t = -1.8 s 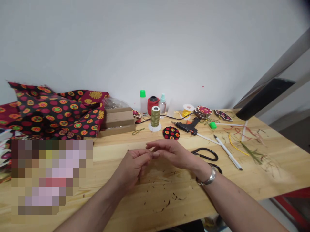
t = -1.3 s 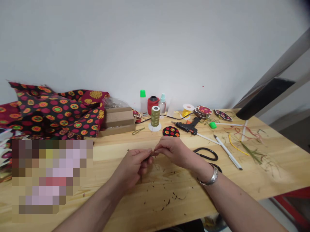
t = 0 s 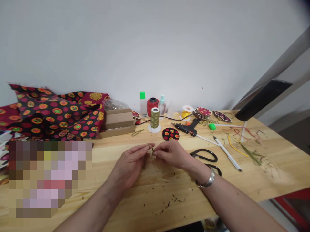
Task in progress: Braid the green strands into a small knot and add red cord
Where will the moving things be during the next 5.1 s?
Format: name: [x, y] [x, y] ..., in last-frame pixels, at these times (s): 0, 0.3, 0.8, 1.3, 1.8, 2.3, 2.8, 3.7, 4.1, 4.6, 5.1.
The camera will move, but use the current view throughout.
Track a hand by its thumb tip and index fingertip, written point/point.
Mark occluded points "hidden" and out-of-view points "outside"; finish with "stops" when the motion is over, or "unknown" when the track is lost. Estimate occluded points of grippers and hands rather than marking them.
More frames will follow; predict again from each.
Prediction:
olive green cord strands: [153, 150] [150, 152] [144, 157] [154, 151] [148, 151] [148, 153] [150, 152] [151, 152] [149, 152] stops
left hand: [150, 147]/[153, 144] [149, 148]/[152, 145] [142, 145]/[144, 142] [151, 152]/[155, 151] [145, 145]/[148, 143] [147, 146]/[151, 145] [148, 146]/[152, 144] [147, 146]/[152, 141] [147, 146]/[153, 142] [147, 146]/[153, 142] [150, 148]/[153, 146]
right hand: [155, 153]/[157, 161] [153, 157]/[157, 164] [150, 178]/[154, 183] [155, 146]/[153, 147] [151, 152]/[147, 150] [149, 153]/[151, 157] [151, 152]/[153, 157] [156, 151]/[152, 156] [154, 153]/[150, 157] [154, 154]/[149, 158] [154, 154]/[153, 160]

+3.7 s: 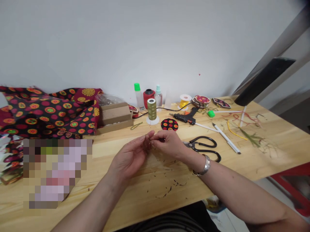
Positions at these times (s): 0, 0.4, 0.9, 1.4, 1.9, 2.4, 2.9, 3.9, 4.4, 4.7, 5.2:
left hand: [145, 138]/[150, 132] [145, 138]/[151, 133] [145, 138]/[150, 133] [148, 139]/[150, 137] [154, 145]/[156, 147] [156, 147]/[158, 149] [154, 145]/[158, 147] [154, 145]/[158, 146] [152, 143]/[156, 144] [146, 136]/[155, 144] [153, 143]/[157, 145]
right hand: [155, 141]/[151, 146] [153, 144]/[149, 148] [153, 145]/[148, 148] [153, 144]/[152, 151] [155, 141]/[153, 143] [156, 142]/[156, 146] [158, 139]/[156, 144] [159, 136]/[157, 141] [158, 137]/[156, 142] stops

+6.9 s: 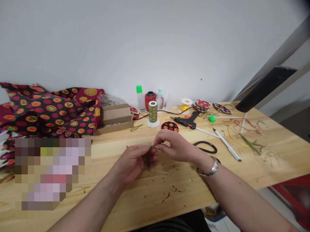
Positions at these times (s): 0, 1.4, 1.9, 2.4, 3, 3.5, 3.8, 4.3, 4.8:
olive green cord strands: [151, 151] [152, 145] [158, 136] [154, 143] [154, 144] [152, 142] [152, 144] [153, 146] [154, 147]
left hand: [152, 146]/[156, 149] [150, 146]/[150, 152] [129, 133]/[126, 126] [157, 149]/[158, 137] [154, 146]/[157, 154] [151, 145]/[155, 150] [152, 146]/[153, 155] [152, 150]/[154, 156] [152, 151]/[156, 156]
right hand: [159, 145]/[158, 149] [159, 139]/[160, 141] [162, 134]/[163, 137] [158, 143]/[157, 146] [158, 142]/[156, 145] [157, 141]/[155, 143] [155, 145]/[153, 143] [159, 147]/[155, 146] [161, 146]/[158, 146]

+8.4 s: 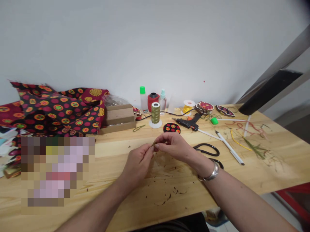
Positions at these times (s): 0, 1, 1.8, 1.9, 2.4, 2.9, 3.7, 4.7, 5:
olive green cord strands: [154, 146] [157, 148] [154, 145] [154, 145] [154, 145] [154, 147] [155, 146] [150, 140] [157, 149]
left hand: [154, 148]/[155, 157] [159, 151]/[160, 160] [155, 148]/[158, 154] [155, 148]/[158, 154] [155, 148]/[157, 154] [154, 147]/[153, 158] [155, 147]/[156, 156] [151, 146]/[149, 137] [152, 156]/[155, 148]
right hand: [156, 147]/[155, 147] [161, 147]/[162, 149] [156, 146]/[157, 146] [156, 145]/[157, 146] [156, 145]/[156, 147] [157, 147]/[155, 148] [159, 143]/[158, 142] [156, 142]/[157, 145] [164, 151]/[163, 155]

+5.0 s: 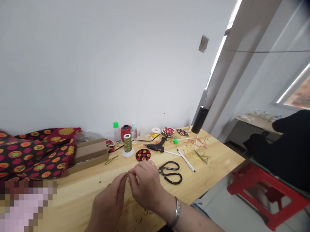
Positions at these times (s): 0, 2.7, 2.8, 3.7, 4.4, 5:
olive green cord strands: [127, 175] hidden hidden hidden [115, 181] [111, 177]
green bottle cap: [176, 141] [144, 119] [143, 120] [143, 124] stops
right hand: [133, 175]/[133, 179] [144, 119]/[142, 117] [143, 120]/[141, 118] [142, 125]/[141, 123] [143, 120]/[145, 118] [146, 205]/[154, 220]

